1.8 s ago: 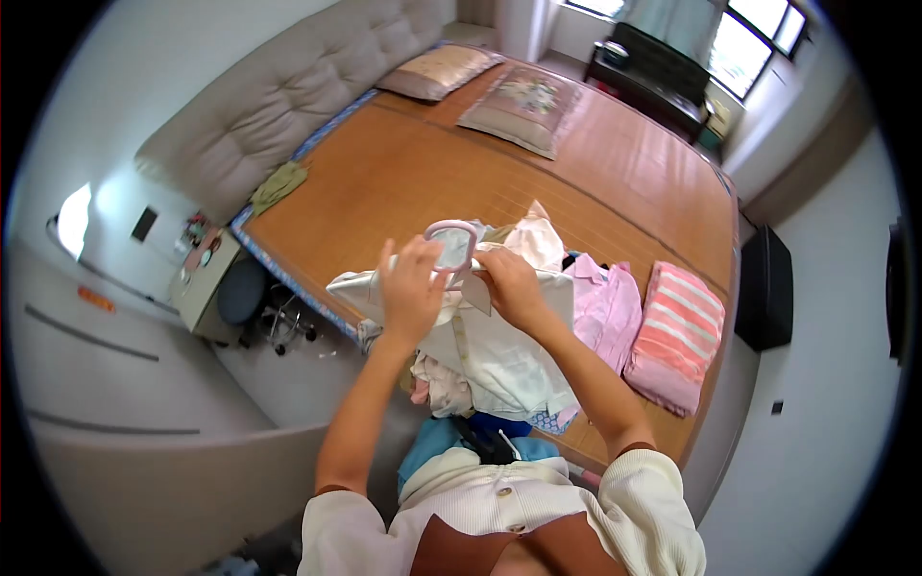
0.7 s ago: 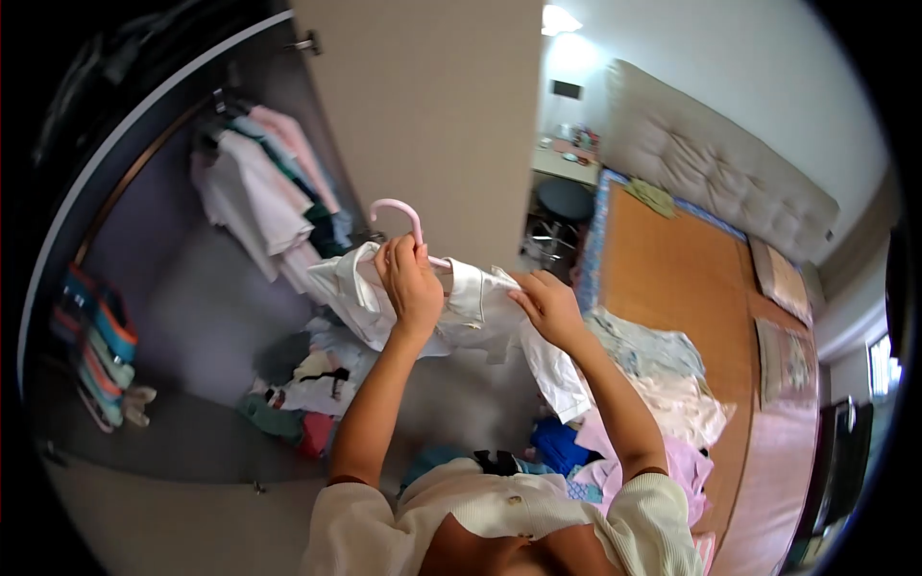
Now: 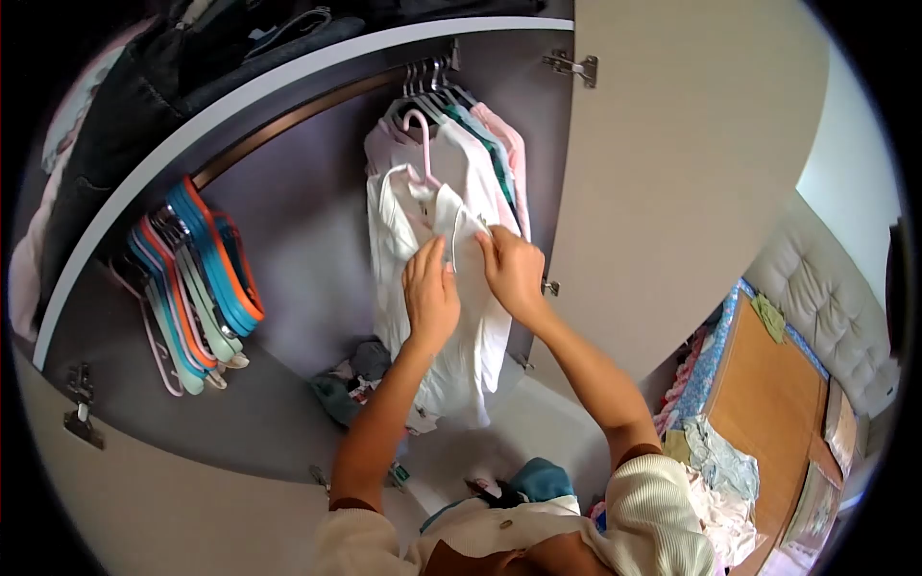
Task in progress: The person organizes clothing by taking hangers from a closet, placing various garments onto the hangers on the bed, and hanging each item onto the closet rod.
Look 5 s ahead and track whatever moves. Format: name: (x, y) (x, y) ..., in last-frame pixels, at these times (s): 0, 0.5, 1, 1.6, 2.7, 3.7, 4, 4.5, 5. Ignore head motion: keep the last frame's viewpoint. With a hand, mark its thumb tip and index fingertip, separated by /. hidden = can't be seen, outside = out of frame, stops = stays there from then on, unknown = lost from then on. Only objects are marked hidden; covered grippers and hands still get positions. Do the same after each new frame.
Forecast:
white button-up shirt: (439, 295) (429, 206) (424, 213) (436, 202) (420, 207) (420, 207) (420, 207) (420, 207) hidden
pink plastic hanger: (429, 180) (401, 102) (402, 113) (403, 111) (403, 111) (403, 111) (403, 111) hidden hidden
orange plastic hanger: (230, 259) (230, 259) (230, 259) (230, 259) (241, 218) (469, 301) (634, 350) (754, 453) (762, 503)
left hand: (450, 268)/(441, 238) (438, 209)/(430, 186) (427, 220)/(423, 202) (350, 276)/(344, 256) (282, 327)/(259, 301) (458, 267)/(394, 237) (665, 327)/(644, 282) (768, 465)/(783, 432) (767, 518)/(784, 505)
right hand: (481, 237)/(489, 239) (433, 130)/(444, 139) (439, 145)/(446, 141) (386, 209)/(381, 183) (268, 243)/(266, 250) (567, 337)/(549, 346) (696, 408)/(681, 412) (748, 483)/(752, 478) (751, 514)/(757, 510)

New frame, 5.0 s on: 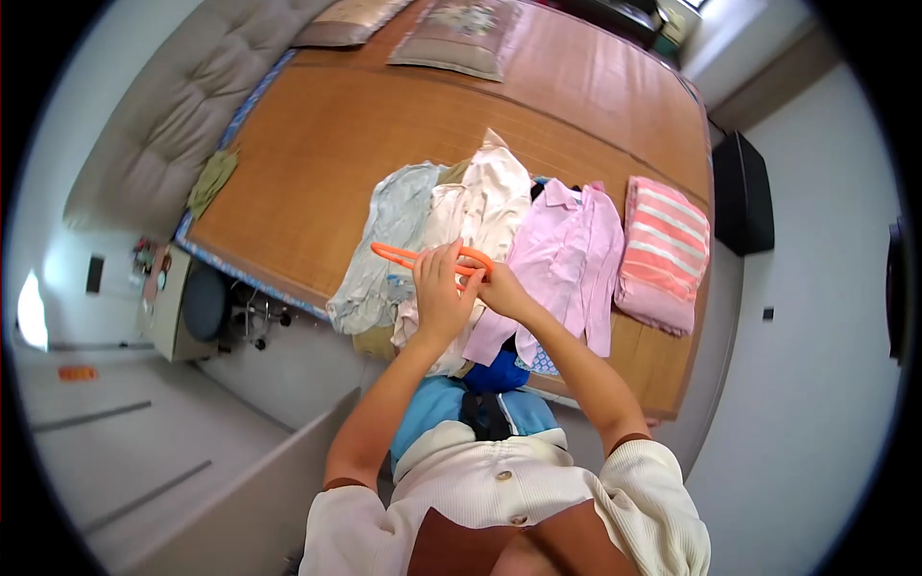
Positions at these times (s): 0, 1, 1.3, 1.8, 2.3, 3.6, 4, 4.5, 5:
orange plastic hanger: (447, 264) (591, 226) (588, 229) (541, 265) (578, 215) (541, 281) (564, 256) (573, 268) (568, 273)
pink striped shirt: (565, 266) (560, 259) (557, 253) (505, 266) (528, 270) (501, 294) (506, 284) (515, 283) (520, 282)
left hand: (478, 276)/(459, 241) (528, 236)/(521, 232) (513, 220)/(508, 224) (424, 240)/(418, 238) (514, 250)/(515, 252) (463, 224)/(462, 219) (460, 221)/(459, 216) (482, 215)/(477, 212) (565, 254)/(561, 242)
right hand: (464, 278)/(457, 259) (578, 235)/(585, 234) (575, 236)/(577, 237) (523, 277)/(528, 276) (575, 237)/(581, 239) (515, 291)/(515, 292) (562, 274)/(567, 273) (596, 287)/(596, 281) (563, 257)/(560, 265)

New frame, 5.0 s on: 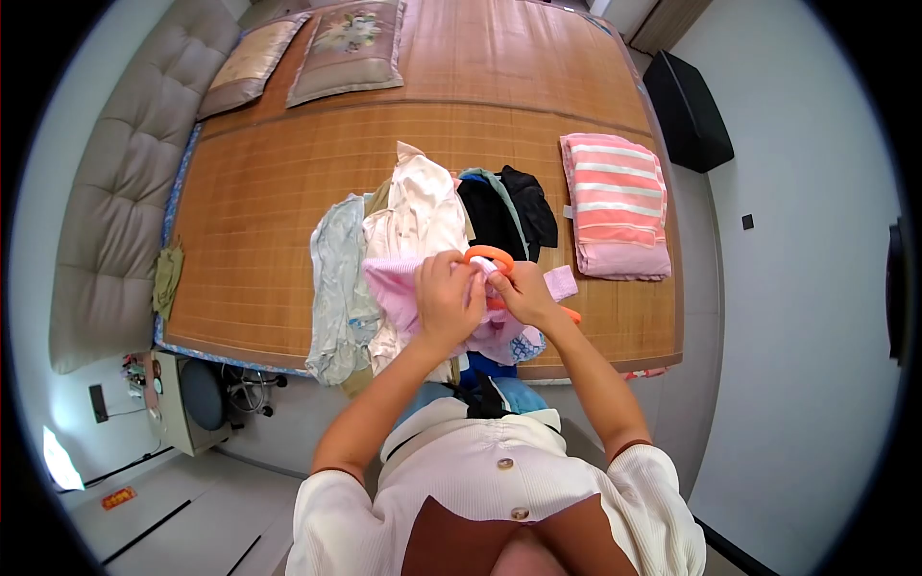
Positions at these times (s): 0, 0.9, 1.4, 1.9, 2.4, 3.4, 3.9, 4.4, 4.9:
orange plastic hanger: (494, 292) (456, 297) (411, 245) (422, 232) (377, 239) outside outside hidden hidden
pink striped shirt: (454, 310) (459, 313) (447, 298) (442, 286) (403, 290) (345, 512) outside outside outside
left hand: (483, 276)/(476, 264) (447, 281)/(432, 284) (390, 235)/(379, 247) (424, 216)/(408, 231) (339, 240)/(341, 245) outside outside outside outside
right hand: (486, 275)/(491, 278) (507, 276)/(509, 270) (538, 241)/(532, 233) (469, 266)/(475, 248) (417, 239)/(412, 225) outside outside outside unknown

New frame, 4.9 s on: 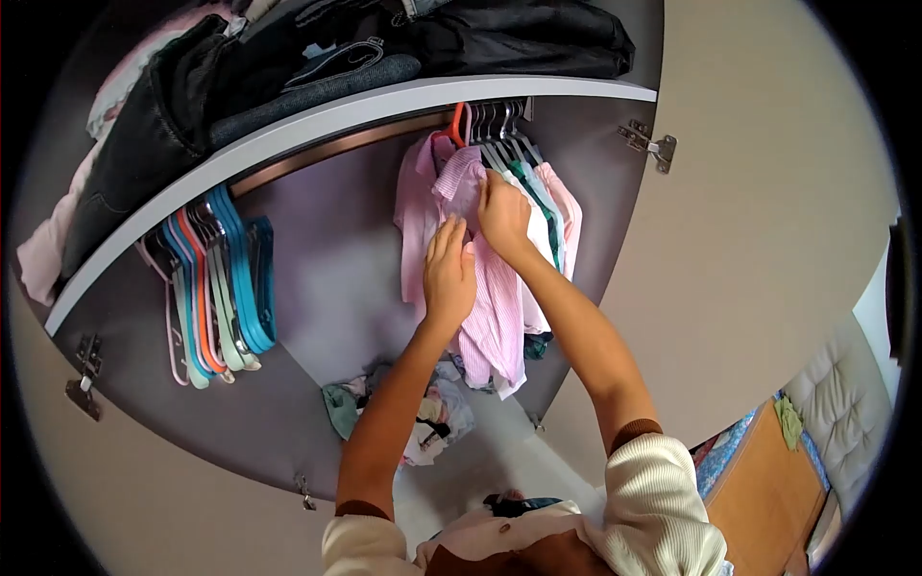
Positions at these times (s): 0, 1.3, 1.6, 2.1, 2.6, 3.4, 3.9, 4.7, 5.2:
blue plastic hanger: (252, 266) (258, 258) (261, 250) (280, 232) (382, 338) (698, 561) outside outside outside
left hand: (468, 247)/(461, 222) (267, 364)/(239, 341) (266, 374)/(240, 348) (315, 364)/(292, 334) (363, 353)/(328, 325) (721, 573)/(739, 549) unknown
right hand: (483, 181)/(486, 175) (249, 307)/(259, 307) (250, 296)/(257, 300) (291, 264)/(291, 270) (446, 393)/(442, 399) outside outside outside outside

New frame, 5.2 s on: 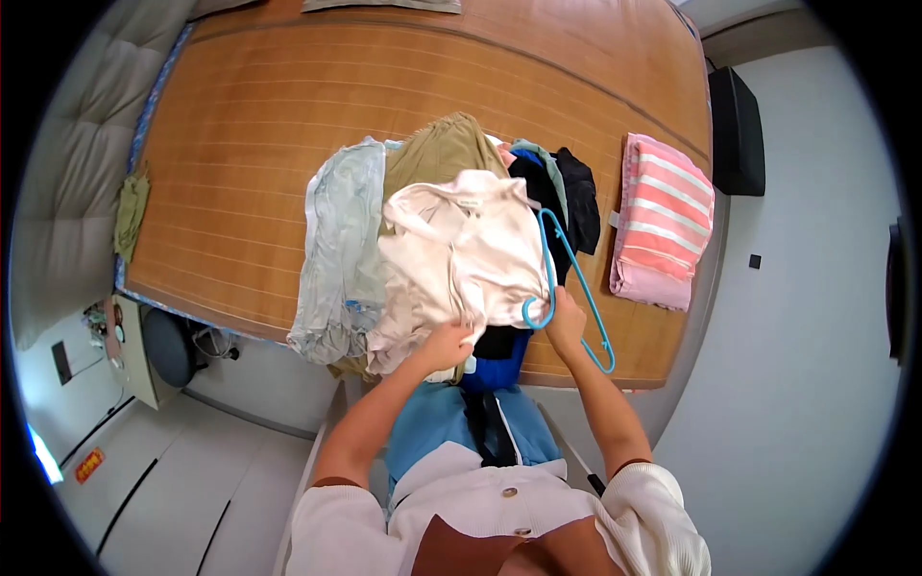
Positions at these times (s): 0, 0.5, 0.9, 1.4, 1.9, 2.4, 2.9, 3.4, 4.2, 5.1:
blue plastic hanger: (569, 288) (554, 216) (560, 274) (583, 337) (571, 399) (541, 401) (534, 410) (467, 412) (470, 469) (377, 554)
pale peach satin blouse: (458, 259) (467, 289) (462, 313) (464, 311) (436, 357) (466, 357) (456, 339) (442, 342) (449, 361) (403, 416)
left hand: (466, 346)/(471, 337) (439, 230)/(429, 223) (447, 292)/(447, 285) (458, 280)/(453, 274) (552, 385)/(546, 371) (523, 364)/(502, 347) (499, 370)/(468, 360) (442, 381)/(416, 375) (446, 385)/(416, 377) (355, 504)/(336, 492)
right hand: (547, 305)/(553, 294) (535, 235)/(543, 220) (541, 300)/(548, 281) (599, 329)/(595, 328) (545, 340)/(530, 341) (565, 346)/(570, 330) (514, 313)/(512, 301) (555, 290)/(553, 286) (548, 393)/(558, 383) (395, 462)/(380, 465)

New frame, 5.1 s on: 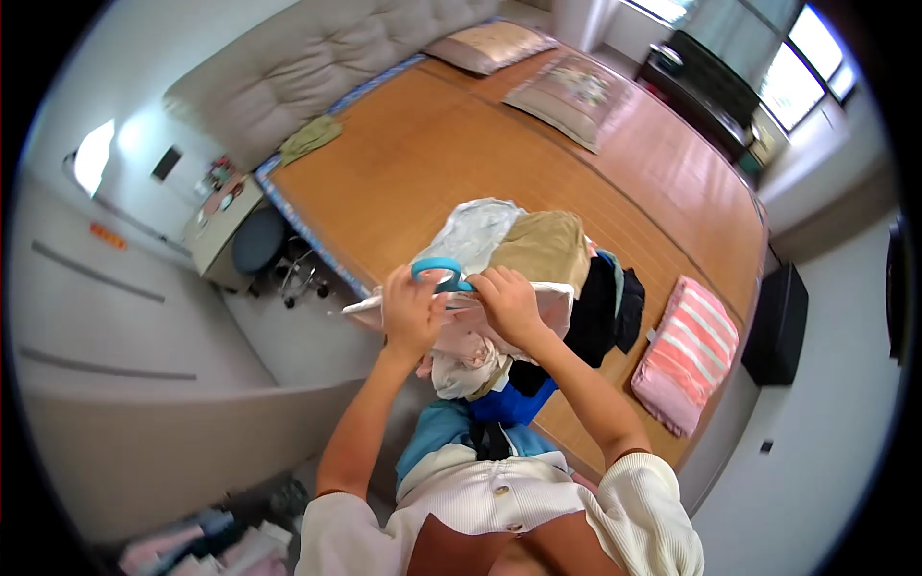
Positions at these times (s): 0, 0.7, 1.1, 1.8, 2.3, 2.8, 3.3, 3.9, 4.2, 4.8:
blue plastic hanger: (455, 285) (342, 542) outside outside hidden hidden hidden hidden hidden hidden
pale peach satin blouse: (464, 331) (378, 484) (352, 561) outside outside outside stops
left hand: (441, 287)/(435, 273) (325, 520)/(326, 517) outside outside unknown
right hand: (476, 295)/(472, 281) (363, 512)/(341, 512) (335, 571)/(309, 566) outside unknown

